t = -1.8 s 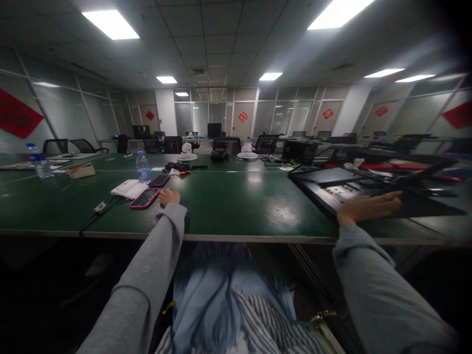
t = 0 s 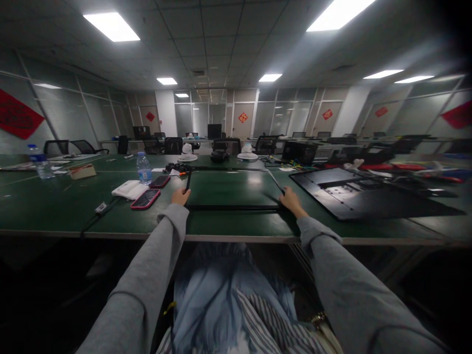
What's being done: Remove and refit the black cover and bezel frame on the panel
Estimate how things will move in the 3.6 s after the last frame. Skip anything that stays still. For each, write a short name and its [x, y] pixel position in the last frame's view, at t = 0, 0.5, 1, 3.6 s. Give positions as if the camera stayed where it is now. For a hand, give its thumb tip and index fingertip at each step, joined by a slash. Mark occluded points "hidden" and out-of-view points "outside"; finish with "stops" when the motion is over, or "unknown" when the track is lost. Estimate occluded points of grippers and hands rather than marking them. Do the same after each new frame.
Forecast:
black rectangular bezel frame: [232, 188] [231, 192] [234, 194] [227, 162]
right hand: [283, 194]/[286, 187] [279, 199]/[276, 192] [280, 199]/[278, 193] unknown

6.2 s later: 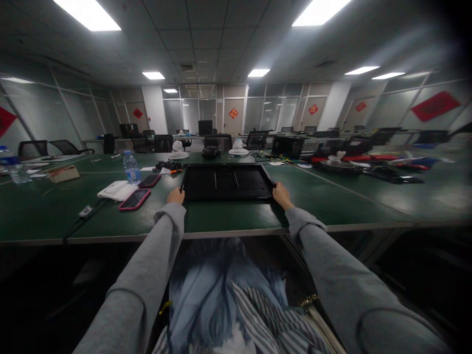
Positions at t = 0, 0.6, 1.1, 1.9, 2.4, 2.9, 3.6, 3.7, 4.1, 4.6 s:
left hand: [184, 191]/[182, 190] [179, 189]/[176, 190] [187, 186]/[179, 178] [188, 191]/[181, 182] [185, 187]/[179, 181] [206, 184]/[203, 175] [212, 176]/[216, 183] [211, 176]/[215, 183] [220, 182]/[218, 183] [218, 179]/[218, 184]
right hand: [275, 189]/[275, 185] [271, 188]/[271, 184] [267, 182]/[276, 175] [263, 185]/[272, 178] [265, 183]/[273, 174] [229, 185]/[234, 171] [216, 191]/[210, 179] stops

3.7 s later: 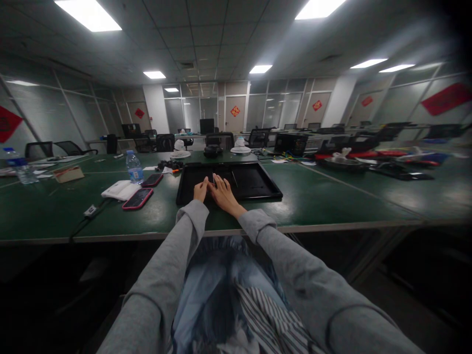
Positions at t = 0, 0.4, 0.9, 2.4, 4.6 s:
left hand: [208, 177]/[213, 184] [217, 183]/[215, 184] [215, 180]/[216, 186] [196, 176]/[199, 179] [169, 186]/[166, 182]
right hand: [214, 192]/[207, 180] [216, 191]/[208, 179] [216, 192]/[208, 178] [222, 187]/[217, 178] unknown

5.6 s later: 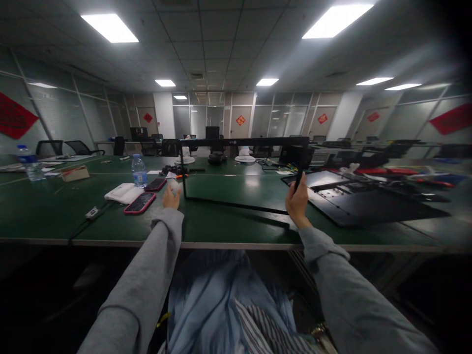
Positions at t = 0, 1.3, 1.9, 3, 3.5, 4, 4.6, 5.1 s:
black rectangular bezel frame: [240, 175] [233, 174] [231, 194] [235, 200] [235, 187] [229, 175] [235, 193] [234, 193]
black flat panel cover: [355, 197] [355, 197] [355, 197] hidden hidden [254, 194] [236, 193] [234, 195]
left hand: [179, 189]/[171, 184] [186, 191]/[182, 189] [189, 200]/[185, 202] [205, 215]/[200, 211] [202, 203]/[198, 202] [197, 198]/[192, 196] [202, 206]/[197, 202] [201, 210]/[198, 206]
right hand: [293, 186]/[302, 174] [283, 194]/[285, 189] [280, 203]/[282, 200] unknown

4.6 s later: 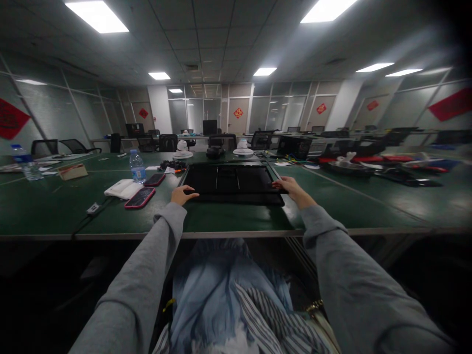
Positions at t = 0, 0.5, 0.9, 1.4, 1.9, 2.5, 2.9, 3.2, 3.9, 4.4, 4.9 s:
left hand: [198, 194]/[194, 191] [198, 199]/[195, 195] [193, 191]/[191, 190] [186, 191]/[185, 190] [184, 191]/[182, 192] [185, 192]/[182, 193] [188, 193]/[182, 194] [185, 192]/[183, 195] [187, 192]/[183, 193] [185, 192]/[183, 193] [178, 191]/[176, 190]
right hand: [276, 179]/[274, 180] [278, 187]/[277, 183] [276, 190]/[277, 186] [278, 189]/[278, 185] [277, 189]/[279, 186] [278, 188]/[279, 184] [278, 188]/[279, 184] [279, 189]/[278, 185] [279, 189]/[280, 184] [280, 188]/[278, 184] [275, 188]/[274, 182]

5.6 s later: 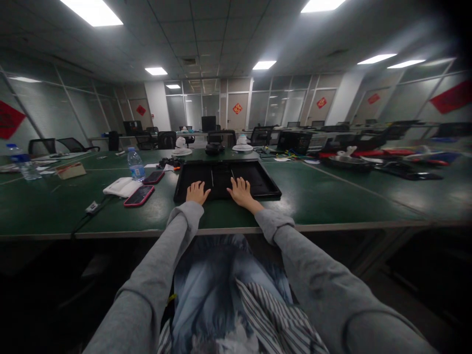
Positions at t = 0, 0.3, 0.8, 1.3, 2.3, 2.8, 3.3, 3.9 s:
black rectangular bezel frame: [226, 180] [226, 180] [226, 180] [221, 182] [288, 177] [337, 182] [327, 164] [237, 159]
black flat panel cover: [226, 180] [226, 180] [226, 180] [221, 183] [288, 179] [336, 183] [340, 184] [340, 184]
left hand: [209, 190]/[204, 182] [205, 188]/[204, 183] [170, 183]/[172, 179] [169, 185]/[167, 181] [171, 185]/[169, 181] [172, 186]/[170, 182] [172, 186]/[171, 181] [175, 180]/[163, 177]
right hand: [228, 189]/[232, 179] [229, 189]/[232, 179] [274, 185]/[280, 182] [260, 189]/[260, 183] [315, 187]/[321, 182] [350, 183]/[346, 168] [327, 185]/[346, 174] [277, 171]/[286, 156]

